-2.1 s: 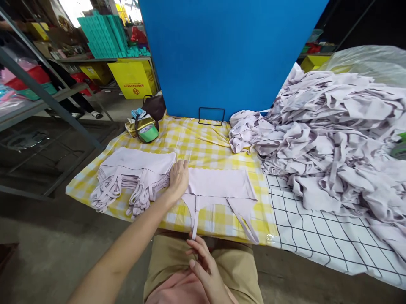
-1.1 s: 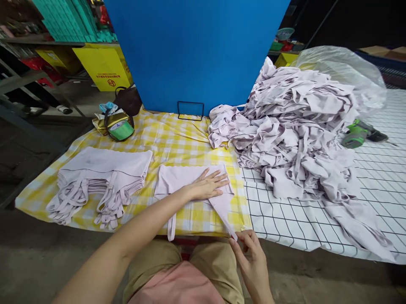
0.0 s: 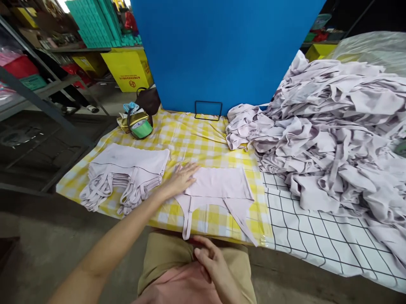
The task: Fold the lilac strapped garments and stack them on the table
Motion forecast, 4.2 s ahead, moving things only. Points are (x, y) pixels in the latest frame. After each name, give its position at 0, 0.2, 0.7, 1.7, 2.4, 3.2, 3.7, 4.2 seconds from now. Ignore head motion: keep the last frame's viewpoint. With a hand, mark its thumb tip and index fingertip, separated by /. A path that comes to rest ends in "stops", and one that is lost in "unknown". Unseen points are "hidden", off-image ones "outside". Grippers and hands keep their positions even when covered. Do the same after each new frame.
lilac strapped garment: (216, 187) (215, 187) (207, 186) (216, 186) (216, 183) (216, 181) (122, 186) (110, 163)
left hand: (196, 178)/(201, 166) (194, 185)/(199, 173) (177, 170)/(178, 161) (183, 171)/(182, 174) (178, 167)/(180, 165) (186, 168)/(185, 158) (51, 161)/(76, 161) (94, 142)/(94, 149)
right hand: (198, 246)/(196, 239) (185, 239)/(184, 243) (238, 184)/(240, 184) (247, 170)/(246, 172) (253, 171)/(251, 175) (248, 166)/(251, 170) unknown

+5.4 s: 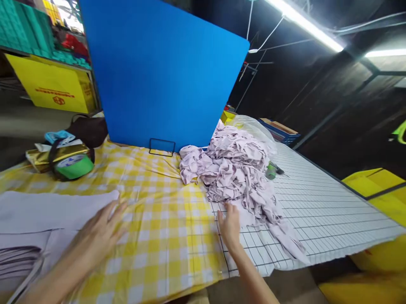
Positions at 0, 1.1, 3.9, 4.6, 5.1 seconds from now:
lilac strapped garment: (243, 215) (177, 230) (197, 246) (167, 220) (167, 217)
left hand: (125, 224)/(131, 204) (170, 210)/(171, 217) (131, 215)/(125, 220) (141, 206)/(149, 190) (189, 232)/(194, 216)
right hand: (220, 212)/(221, 205) (197, 197)/(198, 202) (233, 209)/(233, 209) (198, 205)/(198, 202) (192, 300)/outside

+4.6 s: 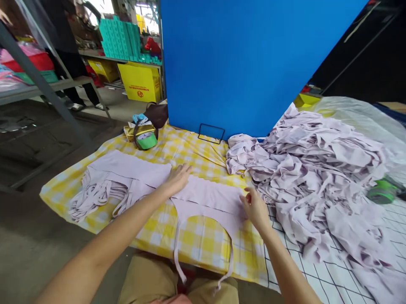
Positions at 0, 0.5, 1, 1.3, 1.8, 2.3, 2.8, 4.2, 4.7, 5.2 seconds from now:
left hand: (186, 182)/(194, 170) (227, 221)/(234, 208) (226, 223)/(235, 210) outside/(269, 285) (261, 277)/(258, 247) (260, 241)/(257, 253) (257, 236)/(254, 254) (228, 207)/(228, 206) (237, 218)/(236, 221) (241, 222)/(245, 223)
right hand: (241, 199)/(242, 196) (220, 281)/(215, 285) unknown

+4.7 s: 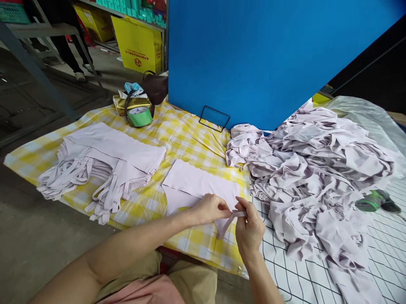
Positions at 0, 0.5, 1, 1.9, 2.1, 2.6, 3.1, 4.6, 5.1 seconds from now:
left hand: (230, 213)/(229, 215) (235, 219)/(239, 220) (228, 212)/(231, 216) (217, 201)/(218, 201) (218, 202)/(218, 200) (219, 201)/(218, 201) (217, 202)/(217, 202) (185, 195)/(199, 184) (176, 200)/(187, 190)
right hand: (245, 215)/(235, 200) (244, 216)/(234, 205) (240, 211)/(238, 207) (225, 205)/(220, 207) (227, 204)/(221, 207) (229, 205)/(221, 207) (223, 204)/(221, 202) (195, 286)/(191, 272) (158, 286)/(154, 295)

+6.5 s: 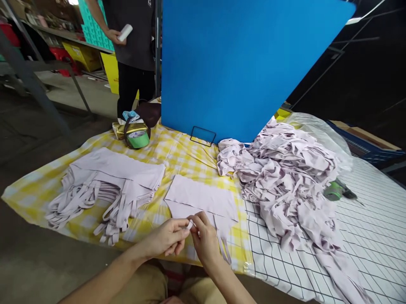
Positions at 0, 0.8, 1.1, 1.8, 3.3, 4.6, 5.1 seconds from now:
left hand: (192, 229)/(192, 236) (184, 207)/(189, 205) (188, 202)/(189, 203) (191, 198)/(191, 199) (181, 190)/(189, 188) (190, 210)/(195, 194) (205, 216)/(213, 202)
right hand: (193, 228)/(184, 220) (197, 210)/(196, 214) (194, 204)/(194, 208) (198, 201)/(191, 201) (187, 255)/(173, 248) (171, 254)/(164, 248) (218, 260)/(217, 251)

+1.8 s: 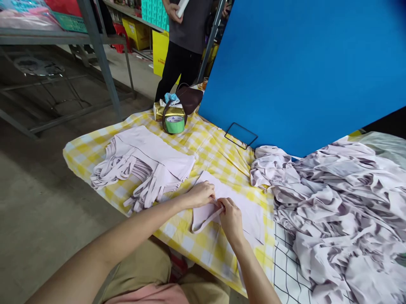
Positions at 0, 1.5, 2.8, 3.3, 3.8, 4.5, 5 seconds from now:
left hand: (215, 201)/(214, 201) (207, 189)/(215, 188) (212, 212)/(220, 197) (228, 225)/(239, 213) (234, 236)/(246, 230) (203, 176)/(199, 170) (204, 179)/(202, 177)
right hand: (223, 206)/(214, 203) (202, 260)/(190, 247) (185, 251)/(180, 242) (235, 280)/(234, 269) (240, 297)/(235, 289) (263, 220)/(263, 225) (258, 216)/(261, 219)

